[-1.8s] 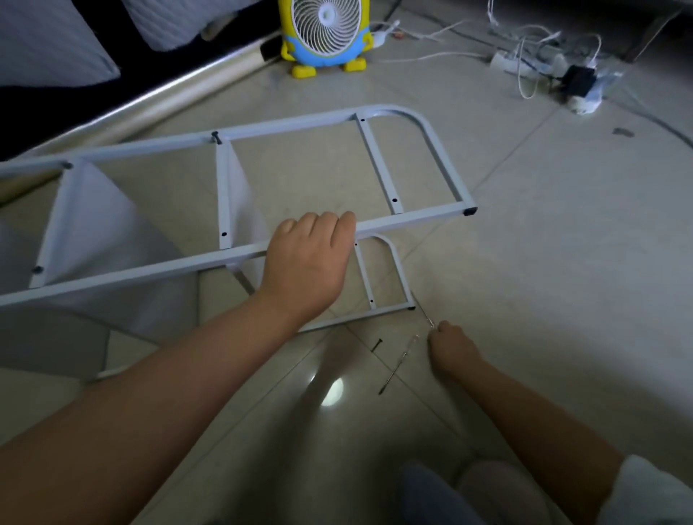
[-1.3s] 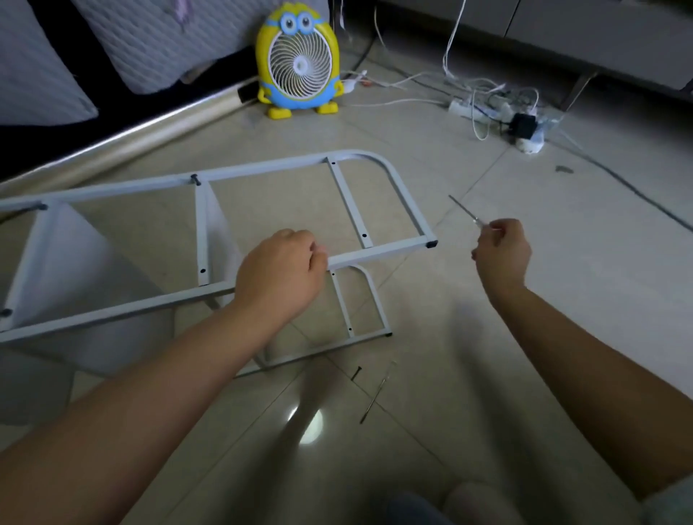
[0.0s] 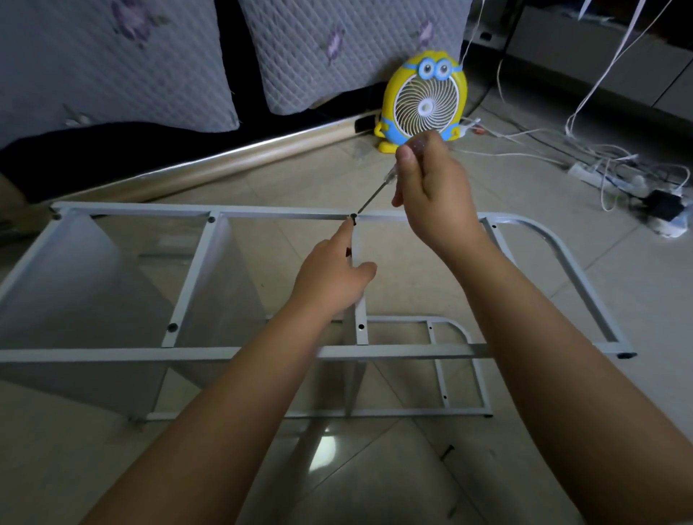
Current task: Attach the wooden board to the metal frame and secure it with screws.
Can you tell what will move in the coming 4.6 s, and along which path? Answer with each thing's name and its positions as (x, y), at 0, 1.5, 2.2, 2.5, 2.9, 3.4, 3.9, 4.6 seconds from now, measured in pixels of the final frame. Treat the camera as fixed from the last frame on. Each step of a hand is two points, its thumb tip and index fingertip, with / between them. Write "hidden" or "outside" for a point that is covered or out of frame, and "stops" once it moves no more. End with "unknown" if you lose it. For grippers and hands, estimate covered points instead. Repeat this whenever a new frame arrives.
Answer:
clear-handled screwdriver: (390, 176) (369, 153) (358, 172) (364, 169) (356, 184) (365, 180) (360, 171) (370, 182)
black screw: (353, 219) (369, 219) (362, 219) (362, 220) (358, 220) (365, 220) stops
left hand: (378, 253)/(355, 205) (380, 267)/(371, 285) (355, 300)/(334, 327) (349, 306)/(344, 320) (355, 302)/(344, 329) (361, 300)/(345, 331) stops
right hand: (402, 145)/(397, 158) (367, 131)/(385, 132) (362, 144)/(379, 146) (359, 135)/(380, 131) (370, 163)/(383, 169) (363, 154)/(363, 140) (357, 138)/(383, 148) (372, 164)/(396, 163)

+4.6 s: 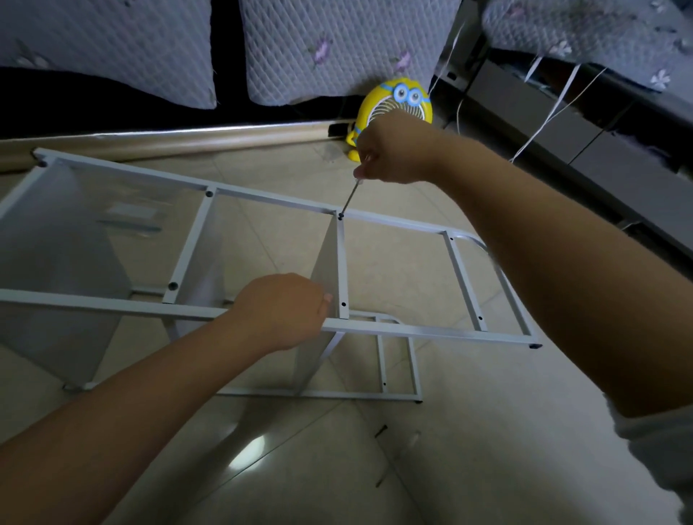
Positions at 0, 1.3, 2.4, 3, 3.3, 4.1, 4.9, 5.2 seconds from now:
clear-handled screwdriver: (360, 181) (362, 176) (364, 177) (359, 184) (381, 182) (360, 179) (364, 183) (362, 191)
left hand: (330, 284)/(313, 309) (340, 287)/(323, 307) (341, 289)/(323, 315) (341, 286)/(320, 318) (342, 288)/(321, 319) (341, 286)/(315, 319) (343, 288)/(320, 320) (344, 290)/(321, 319)
right hand: (355, 168)/(375, 170) (365, 169)/(357, 166) (359, 157)/(366, 148) (367, 170)/(358, 171) (385, 168)/(393, 180) (360, 159)/(359, 167) (361, 156)/(363, 158) (365, 148)/(360, 149)

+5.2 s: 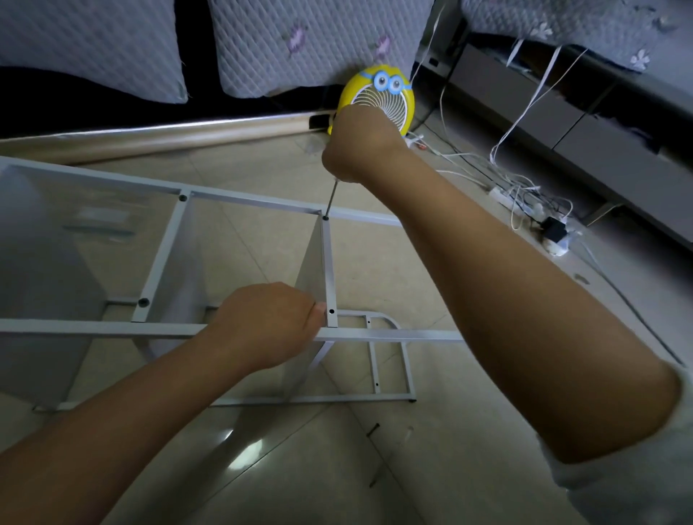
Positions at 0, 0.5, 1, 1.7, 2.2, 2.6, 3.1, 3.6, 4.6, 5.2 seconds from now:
clear-handled screwdriver: (336, 185) (338, 179) (400, 161) (478, 434) (426, 439) (420, 443) stops
black screw: (326, 218) (325, 217) (307, 168) stops
black screw: (372, 430) (372, 430) (372, 430) (372, 430) (372, 430) (385, 398) (414, 327) (347, 210) (324, 226) (314, 233)
white metal shelf frame with boards: (244, 294) (238, 293) (241, 293) (311, 294) (292, 291) (288, 292) (262, 295) (241, 296) (228, 239) (220, 242)
left hand: (326, 291)/(302, 322) (326, 290)/(301, 324) (323, 281)/(299, 310) (451, 317)/(427, 314) (428, 301)/(418, 290) (375, 291)/(352, 294) (327, 267)/(316, 240) (341, 323)/(318, 321) (308, 255)/(287, 263) (311, 253)/(290, 258)
right hand: (340, 139)/(335, 140) (337, 152)/(344, 160) (414, 146)/(415, 149) (478, 439)/(481, 439) (431, 439)/(428, 432) (375, 429)/(369, 420) (412, 324)/(402, 325) (360, 212)/(354, 212) (331, 217)/(318, 213) (328, 230)/(314, 238)

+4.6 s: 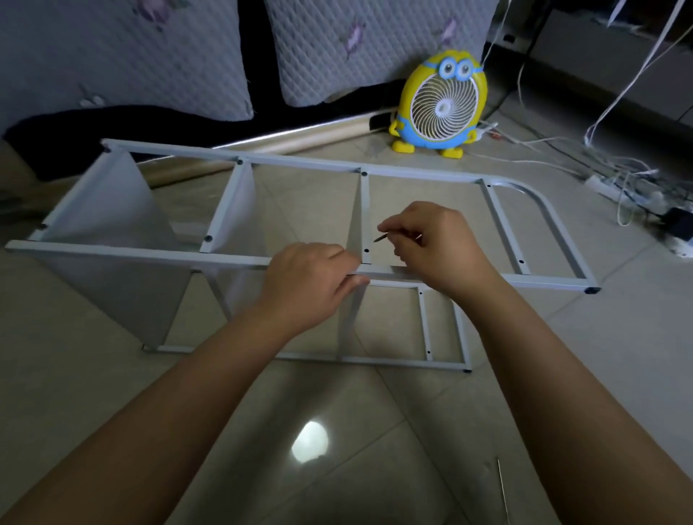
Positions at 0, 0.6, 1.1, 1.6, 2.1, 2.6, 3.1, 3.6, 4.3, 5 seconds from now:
clear-handled screwdriver: (505, 500) (505, 500) (505, 500) (505, 500) (505, 500) (505, 500) (505, 500) (504, 489) (516, 397) (398, 207)
black screw: (381, 237) (371, 246) (363, 248) (358, 246) (360, 245) stops
white metal shelf frame with boards: (281, 254) (273, 258) (268, 257) (263, 257) (260, 259) (266, 261) (270, 253) (302, 258) (298, 258) (268, 253)
left hand: (364, 270)/(342, 278) (368, 268)/(346, 272) (376, 262)/(349, 256) (341, 268)/(317, 271) (342, 275)/(314, 280) (343, 278)/(319, 281) (353, 264)/(324, 264) (388, 282)/(401, 255) (392, 290)/(405, 258) (337, 268)/(331, 275)
right hand: (389, 227)/(375, 221) (386, 241)/(371, 250) (359, 235)/(360, 236) (346, 232)/(355, 228) (357, 238)/(363, 234) (369, 247)/(369, 241) (413, 228)/(416, 227) (495, 503)/(502, 493) (504, 387)/(511, 396) (423, 170)/(415, 184)

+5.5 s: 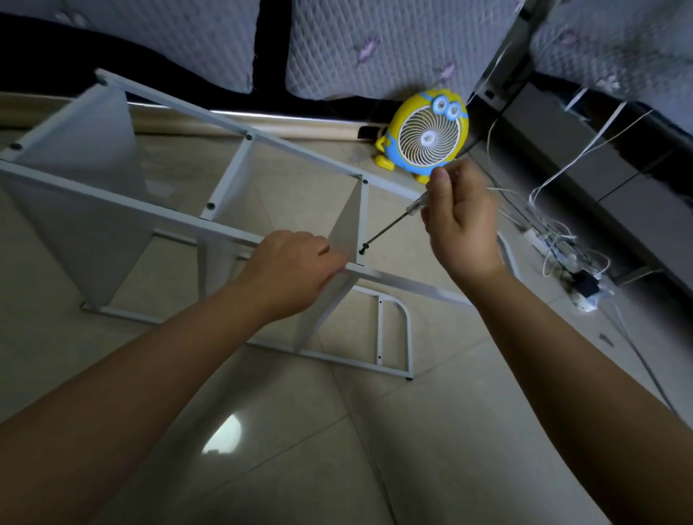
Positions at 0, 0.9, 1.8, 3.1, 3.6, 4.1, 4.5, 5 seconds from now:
clear-handled screwdriver: (414, 208) (430, 192) (421, 186) (426, 202) (425, 199) (422, 196) (421, 205) (430, 209)
white metal shelf frame with boards: (265, 238) (277, 239) stops
left hand: (332, 266)/(323, 273) (336, 268)/(332, 270) (341, 273)/(337, 270) (351, 255)/(335, 260) (340, 263)/(332, 264) (344, 263)/(336, 264) (333, 274)/(334, 263) (344, 265)/(333, 264)
right hand: (438, 164)/(427, 183) (405, 149)/(435, 175) (381, 150)/(406, 180) (392, 185)/(384, 175) (384, 152)/(430, 175) (392, 164)/(415, 187) (391, 168)/(389, 172) (395, 165)/(419, 180)

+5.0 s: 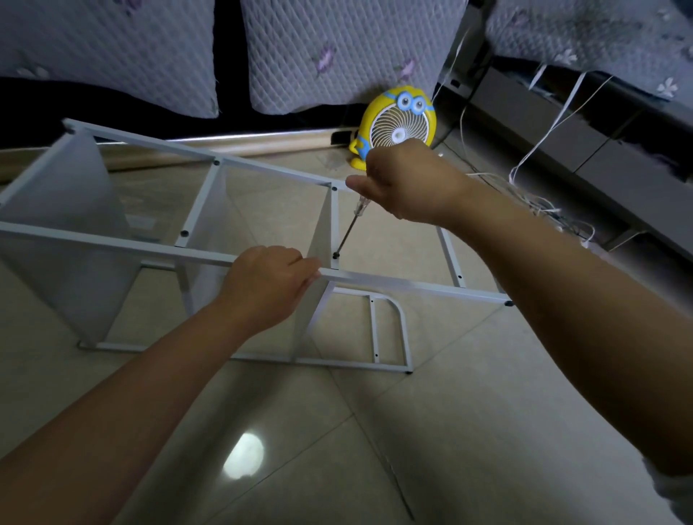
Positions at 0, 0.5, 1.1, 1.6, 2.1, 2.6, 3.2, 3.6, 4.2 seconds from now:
clear-handled screwdriver: (360, 209) (356, 212) (360, 209) (345, 215) (353, 210) (358, 209) (348, 220) (379, 194) (436, 463)
white metal shelf frame with boards: (251, 254) (252, 254) (249, 256) (248, 257) (251, 256) (252, 253) (255, 255) (257, 251) (285, 261)
left hand: (316, 270)/(307, 271) (315, 268)/(307, 268) (314, 268)/(309, 269) (312, 268)/(308, 271) (318, 267)/(308, 269) (321, 261)/(309, 269) (320, 264)/(305, 271) (312, 268)/(302, 268) (374, 321)/(394, 288)
right hand: (345, 170)/(372, 180) (353, 188)/(353, 182) (357, 177)/(347, 182) (336, 176)/(341, 177) (332, 172)/(369, 188) (349, 173)/(367, 177) (349, 170)/(372, 205) (362, 159)/(387, 200) (437, 468)/(432, 466)

